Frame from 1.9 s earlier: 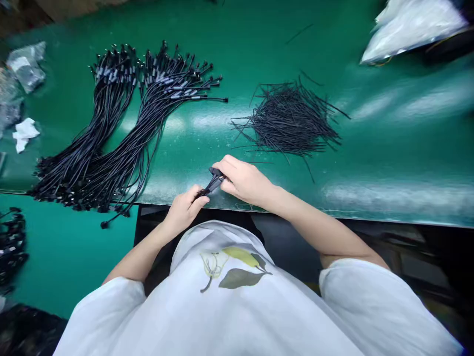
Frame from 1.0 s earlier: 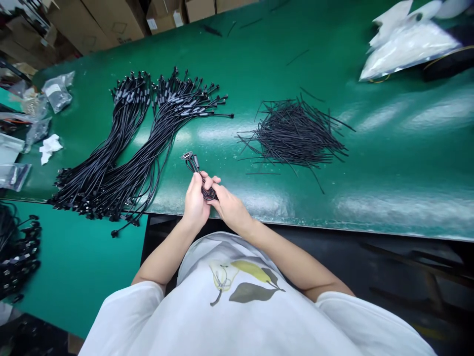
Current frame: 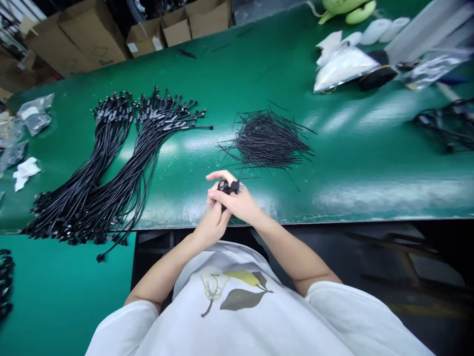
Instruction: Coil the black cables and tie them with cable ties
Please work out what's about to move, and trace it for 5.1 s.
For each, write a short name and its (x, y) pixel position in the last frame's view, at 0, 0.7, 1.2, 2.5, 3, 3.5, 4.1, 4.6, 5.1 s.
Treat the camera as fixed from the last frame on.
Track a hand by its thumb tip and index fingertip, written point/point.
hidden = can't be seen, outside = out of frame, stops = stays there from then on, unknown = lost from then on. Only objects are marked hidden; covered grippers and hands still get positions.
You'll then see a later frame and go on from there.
black cable: (227, 189) (383, 143) (362, 142) (210, 196) (234, 190) (220, 196) (212, 203) (207, 195) (206, 196)
left hand: (232, 207)/(231, 200) (203, 210)/(204, 206) (199, 212)/(199, 208) (214, 201)/(213, 182) (214, 203)/(215, 187) (209, 205)/(213, 199) (213, 200)/(227, 206) (215, 214)/(193, 183) (207, 210)/(213, 203)
right hand: (211, 193)/(212, 177) (359, 153)/(388, 134) (369, 148)/(373, 133) (213, 201)/(209, 196) (211, 203)/(209, 200) (227, 200)/(223, 182) (229, 188)/(225, 180) (208, 214)/(205, 207) (211, 194)/(211, 196)

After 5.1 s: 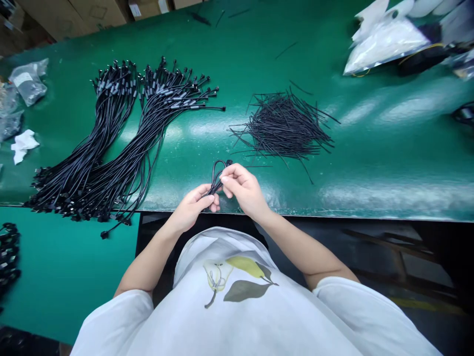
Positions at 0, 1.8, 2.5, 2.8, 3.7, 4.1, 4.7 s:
black cable: (216, 180) (218, 172) (198, 166) (209, 165) (192, 159) (173, 170) (168, 221)
left hand: (216, 195)/(222, 188) (200, 188)/(211, 171) (199, 180)/(206, 171) (202, 183)/(204, 162) (149, 162)/(160, 164) (76, 165)/(79, 162) (145, 207)/(157, 187)

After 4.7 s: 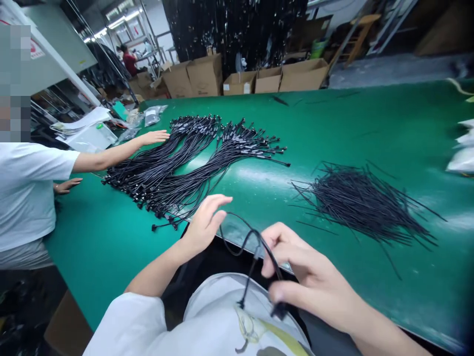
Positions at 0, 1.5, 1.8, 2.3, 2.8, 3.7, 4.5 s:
black cable: (250, 233) (253, 217) (237, 184) (257, 228) (256, 218) (263, 233) (264, 234)
left hand: (228, 216)/(236, 205) (232, 231)/(249, 246) (198, 186)/(209, 181) (254, 231)/(251, 251) (253, 216)/(253, 233) (262, 238)/(257, 248) (257, 236)/(252, 249)
right hand: (260, 288)/(262, 278) (264, 222)/(260, 231) (285, 229)/(275, 224) (261, 227)/(259, 218) (273, 209)/(265, 218) (266, 208)/(256, 221) (288, 213)/(280, 209)

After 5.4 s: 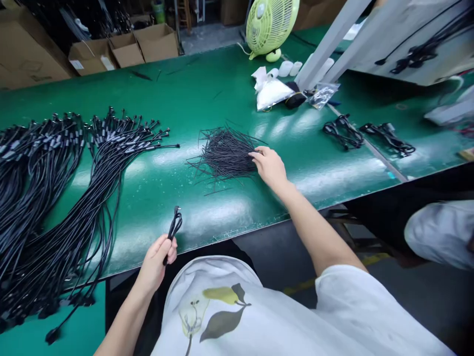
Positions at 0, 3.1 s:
left hand: (172, 240)/(176, 248) (169, 258)/(176, 247)
right hand: (253, 161)/(248, 159) (170, 239)/(173, 238)

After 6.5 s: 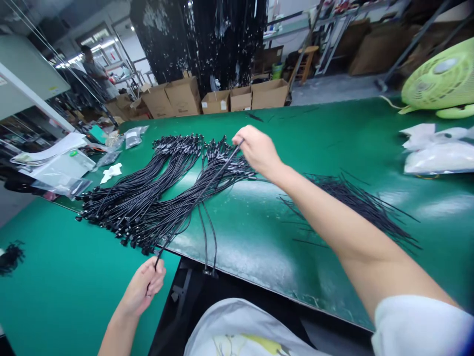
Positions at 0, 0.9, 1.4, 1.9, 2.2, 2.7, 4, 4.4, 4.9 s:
black cable: (200, 198) (206, 207) (246, 243) (253, 255) (265, 278) (271, 284) (274, 289) (263, 248) (269, 243)
left hand: (155, 265)/(158, 276) (160, 216)/(170, 206) (233, 243)/(238, 260) (255, 256)/(253, 265) (266, 283)/(264, 304) (266, 268)/(285, 294) (274, 296)/(267, 301) (266, 256)/(261, 267) (273, 251)/(268, 262)
right hand: (235, 137)/(232, 143) (269, 220)/(264, 220) (252, 238)/(252, 229) (263, 236)/(248, 238) (284, 253)/(260, 261) (270, 237)/(268, 245) (279, 301)/(282, 304) (309, 213)/(297, 211) (306, 213)/(299, 209)

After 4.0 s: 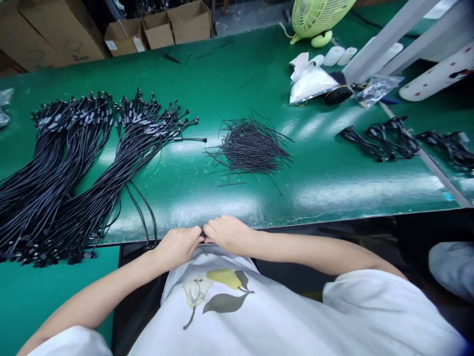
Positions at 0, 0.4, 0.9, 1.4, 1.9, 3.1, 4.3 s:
black cable: (203, 234) (185, 207) (187, 202) (197, 201) (182, 198) (178, 201) (186, 205)
black cable tie: hidden hidden hidden (208, 184) (194, 207) (184, 202) hidden
left hand: (202, 240)/(199, 246) (186, 215)/(188, 224) (188, 208)/(191, 217) (196, 212)/(198, 201) (180, 208)/(186, 194) (175, 211)/(181, 191) (184, 218)/(192, 209)
right hand: (205, 242)/(211, 241) (222, 160)/(216, 161) (223, 160)/(219, 158) (202, 179)/(202, 181) (188, 210)/(188, 209) (185, 207)/(182, 208) unknown

